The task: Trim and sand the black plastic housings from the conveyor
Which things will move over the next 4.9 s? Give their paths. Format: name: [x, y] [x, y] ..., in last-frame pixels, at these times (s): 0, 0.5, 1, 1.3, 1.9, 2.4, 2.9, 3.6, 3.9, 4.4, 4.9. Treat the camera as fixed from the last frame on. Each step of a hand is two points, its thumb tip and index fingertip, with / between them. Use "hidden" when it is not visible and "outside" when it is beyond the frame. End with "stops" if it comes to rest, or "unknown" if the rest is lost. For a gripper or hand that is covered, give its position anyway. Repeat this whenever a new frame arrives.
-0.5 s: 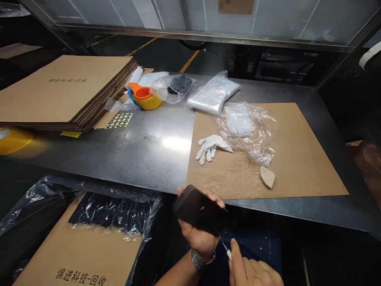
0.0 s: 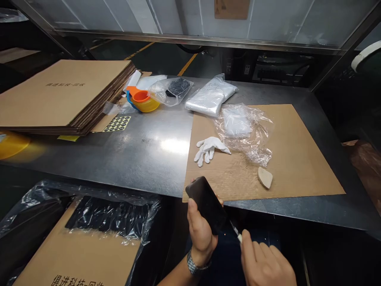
black plastic housing: [207, 205] [217, 208] [215, 205] [215, 206] [215, 208] [217, 207] [219, 207] [221, 205] [231, 212] [238, 216] [245, 239]
white-handled trimming knife: [242, 241] [235, 251] [244, 246] [248, 237] [246, 241] [247, 240] [248, 240] [283, 192] [292, 178] [297, 183] [297, 183]
left hand: [190, 199]/[208, 190] [204, 192]/[225, 196] [202, 189]/[222, 194] [201, 190]/[222, 194] [201, 193]/[220, 189] [206, 192]/[225, 194] [211, 190]/[229, 198] [210, 188]/[230, 194] [225, 192]/[242, 206] [235, 197]/[244, 208] [239, 207]/[259, 233]
right hand: [246, 243]/[242, 234] [231, 249]/[222, 234] [236, 241]/[238, 248] [251, 238]/[245, 240] [247, 245]/[243, 237] [249, 244]/[245, 232] [247, 239]/[254, 252] unknown

